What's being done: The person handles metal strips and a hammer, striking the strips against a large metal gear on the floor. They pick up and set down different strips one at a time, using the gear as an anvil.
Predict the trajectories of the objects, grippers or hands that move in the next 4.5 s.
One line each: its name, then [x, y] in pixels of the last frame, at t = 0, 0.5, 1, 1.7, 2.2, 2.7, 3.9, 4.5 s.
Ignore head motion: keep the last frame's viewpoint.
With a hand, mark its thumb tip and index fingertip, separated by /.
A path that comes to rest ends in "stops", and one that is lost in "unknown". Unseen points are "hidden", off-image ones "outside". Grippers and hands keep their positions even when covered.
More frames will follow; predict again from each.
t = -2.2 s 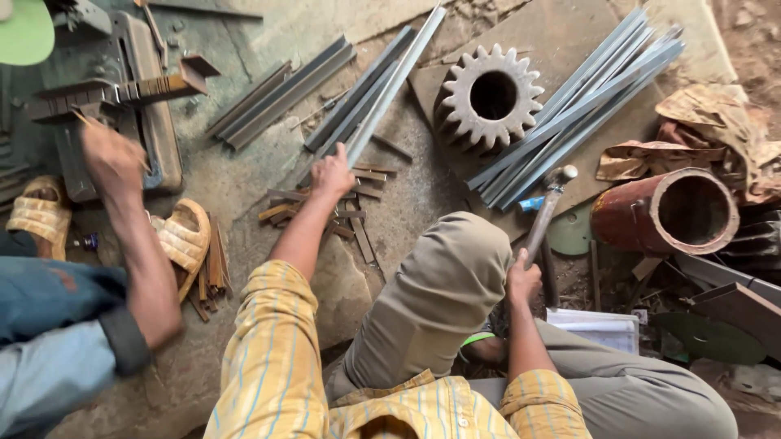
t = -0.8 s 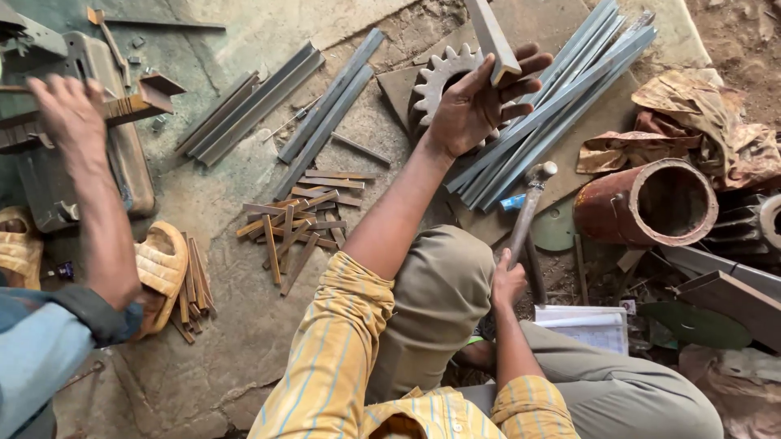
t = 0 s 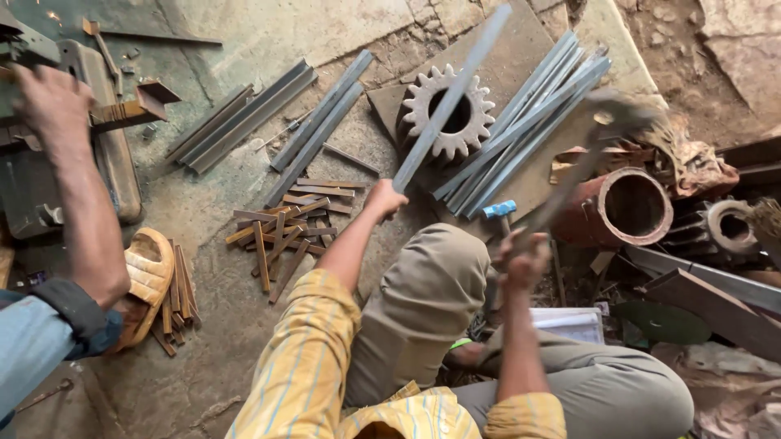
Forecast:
steel-handled hammer: [574, 180] [583, 139] [470, 199] [452, 222] [471, 211] [452, 222] [467, 202] hidden
light grey angle strip: [451, 98] [452, 112] [445, 98] [478, 63] [466, 63] [477, 50] [452, 78] [443, 84]
left hand: [409, 200]/[401, 196] [403, 213]/[410, 207] [412, 191]/[404, 189] [482, 85]/[498, 91] [451, 79]/[468, 93] [470, 77]/[495, 86] [459, 112]/[456, 128] [406, 164]/[405, 155]
right hand: [546, 234]/[519, 234] [528, 149]/[528, 153] [462, 242]/[467, 244] [455, 248]/[464, 258] [477, 242]/[487, 256] [459, 257]/[460, 276] [461, 263]/[453, 264] [704, 143]/[650, 143]

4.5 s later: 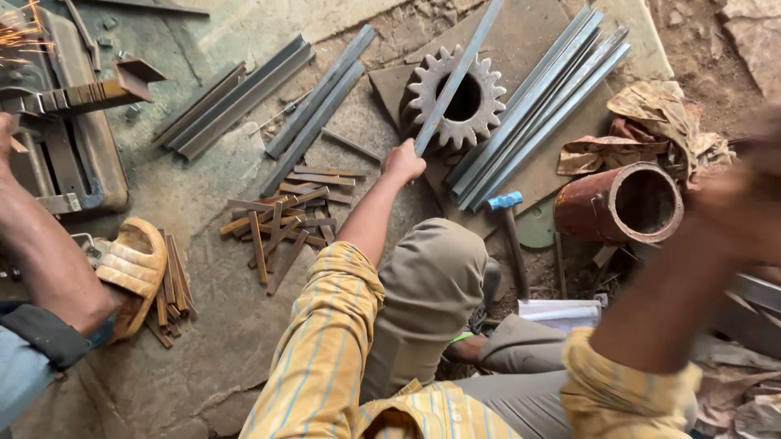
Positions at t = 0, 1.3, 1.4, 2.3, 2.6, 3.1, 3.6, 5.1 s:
steel-handled hammer: hidden [488, 173] [479, 177] [483, 175] [523, 152] [640, 85] [554, 188] [508, 219]
light grey angle strip: [458, 76] [418, 91] [427, 84] [495, 23] [456, 75] [484, 71] [474, 86] [563, 130]
blue-grey angle strip: [314, 128] [314, 128] [314, 128] [314, 128] [314, 128] [314, 128] [314, 128] [317, 108]
left hand: [415, 163]/[413, 151] [396, 203]/[375, 192] [414, 166]/[411, 173] [484, 34]/[525, 23] [452, 126]/[445, 137] [406, 162]/[396, 140] [406, 182]/[398, 165] [293, 168]/[276, 160]
right hand: [758, 182]/[693, 173] [488, 219]/[488, 234] [484, 222]/[487, 239] [487, 214]/[479, 233] [523, 211]/[503, 225] [576, 147]/[559, 145] [530, 225]/[518, 244] [482, 253]/[486, 261]

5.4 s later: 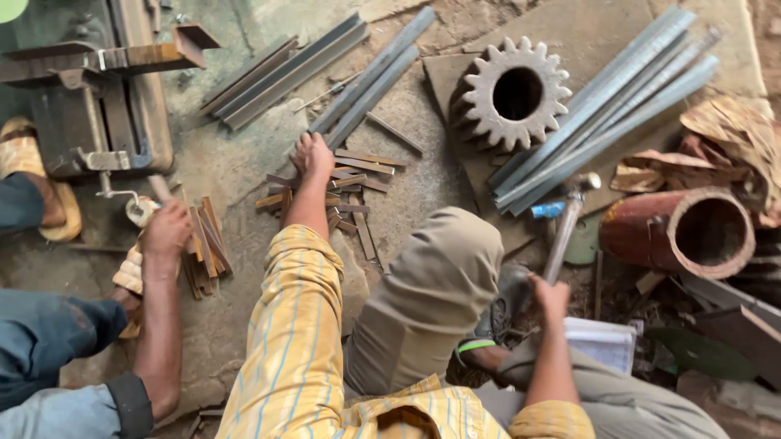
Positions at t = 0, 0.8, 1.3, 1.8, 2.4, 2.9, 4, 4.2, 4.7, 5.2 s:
steel-handled hammer: [563, 234] [626, 231] [625, 232] [640, 242] [664, 227] [656, 234] [579, 263] [585, 261] [773, 292] [568, 165]
blue-grey angle strip: [370, 100] [431, 57] [513, 114] [508, 79] [503, 141] [516, 152] [580, 126] [576, 122] [526, 108] [518, 104]
left hand: [329, 151]/[316, 138] [399, 111]/[380, 116] [493, 161]/[474, 172] [492, 137]/[476, 149] [479, 193]/[476, 207] [503, 198]/[523, 206] [596, 156]/[634, 186] [568, 153]/[604, 180] [494, 164]/[471, 175] [494, 160]/[471, 172]
right hand: [529, 273]/[534, 287] [640, 255]/[636, 261] [647, 259]/[643, 243] [665, 262]/[660, 250] [745, 212]/[734, 219] [709, 230]/[691, 240] [600, 284]/[568, 274] [585, 276]/[552, 282] [651, 264]/[628, 270] [564, 191]/[567, 203]

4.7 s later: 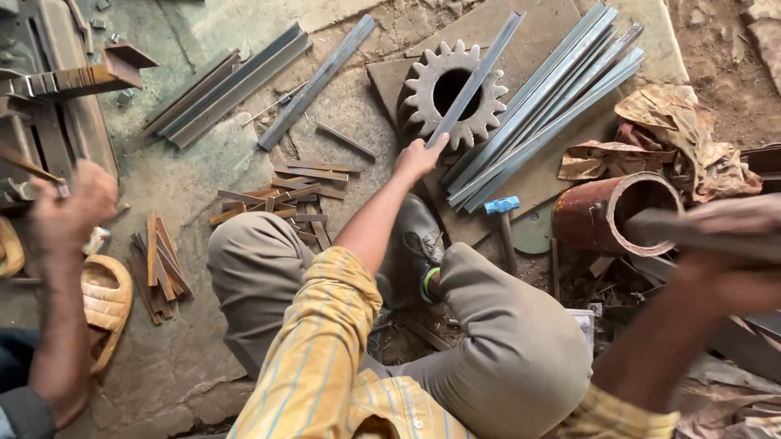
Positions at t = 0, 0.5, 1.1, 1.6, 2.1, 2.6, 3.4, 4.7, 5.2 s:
steel-handled hammer: [696, 238] [510, 133] [499, 120] [497, 163] [498, 183] [528, 146] [514, 107] [512, 208] [518, 212]
blue-grey angle strip: [476, 80] [467, 76] [440, 107] [455, 117] [488, 84] [471, 56] [455, 99] [544, 121] [544, 121]
long dark angle strips: [238, 87] [238, 87] [238, 87] [238, 87] [238, 87] [238, 87] [238, 87] [238, 87] [236, 52]
left hand: [444, 138]/[426, 151] [443, 133]/[425, 148] [414, 160]/[400, 175] [449, 159]/[467, 172] [479, 101]/[522, 114] [451, 132]/[440, 136] [424, 142]/[408, 139] [452, 128]/[442, 90] [247, 92]/[204, 56]
right hand: [589, 222]/[571, 230] [507, 158]/[513, 171] [504, 142]/[510, 146] [494, 190]/[508, 195] [491, 194]/[503, 200] [531, 182]/[519, 198] [516, 140]/[522, 143] [512, 256]/[516, 264] [504, 250]/[506, 258]

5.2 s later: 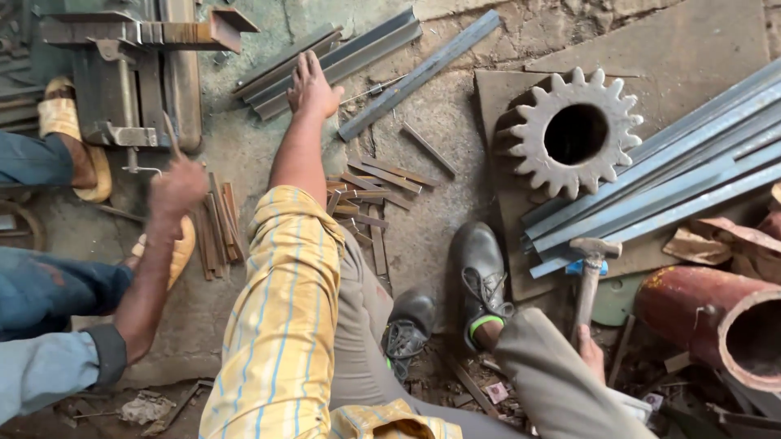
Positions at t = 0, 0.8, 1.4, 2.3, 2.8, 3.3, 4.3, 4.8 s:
steel-handled hammer: [587, 293] [590, 293] [600, 291] [588, 290] [602, 296] [584, 297] [601, 274] [598, 292]
blue-grey angle strip: [419, 76] [419, 76] [419, 76] [417, 83] [451, 83] [418, 136] stops
long dark angle strips: [342, 61] [326, 91] [435, 142] stops
short dark angle strips: [283, 63] [283, 63] [283, 63] [283, 63] [283, 63] [283, 63] [300, 76] [331, 93]
left hand: [339, 92]/[309, 48] [317, 95]/[314, 88] [415, 129]/[402, 103] [377, 122]/[378, 105] [401, 105]/[398, 102] [387, 137]/[370, 145] [290, 94]/[274, 75] [317, 116]/[314, 103]
right hand: [558, 330]/[557, 336] [605, 338]/[633, 310] [609, 327]/[638, 307] [598, 324]/[626, 307] [608, 334]/[636, 321] [586, 332]/[611, 318] [614, 309]/[639, 301] [601, 323]/[628, 310]

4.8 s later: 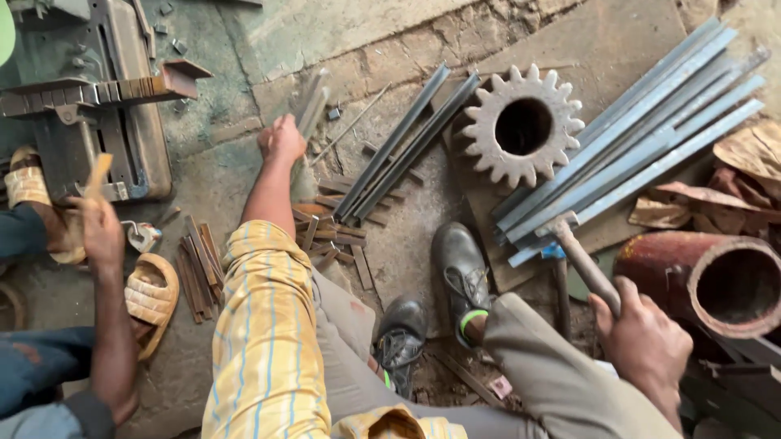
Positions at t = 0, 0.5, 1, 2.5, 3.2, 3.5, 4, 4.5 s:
steel-handled hammer: [588, 268] [590, 282] [592, 280] [642, 261] [645, 222] outside [711, 313] [622, 282]
blue-grey angle strip: [392, 141] [392, 141] [392, 141] [471, 215] [481, 213] [468, 240] [463, 245] [471, 228]
short dark angle strips: [305, 113] [359, 175] [365, 169] [369, 179] stops
left hand: [297, 137]/[292, 125] [399, 186]/[392, 170] [388, 167]/[379, 158] [433, 247]/[418, 233] [446, 243]/[433, 235] [479, 224]/[471, 211] [474, 214]/[465, 206] [479, 206]/[470, 198]
right hand: [595, 298]/[619, 282] [601, 309]/[624, 297] [600, 304]/[624, 292] [627, 295]/[622, 280] [638, 251]/[632, 235] outside/[775, 317] [657, 350]/[650, 340] [612, 322]/[622, 287]

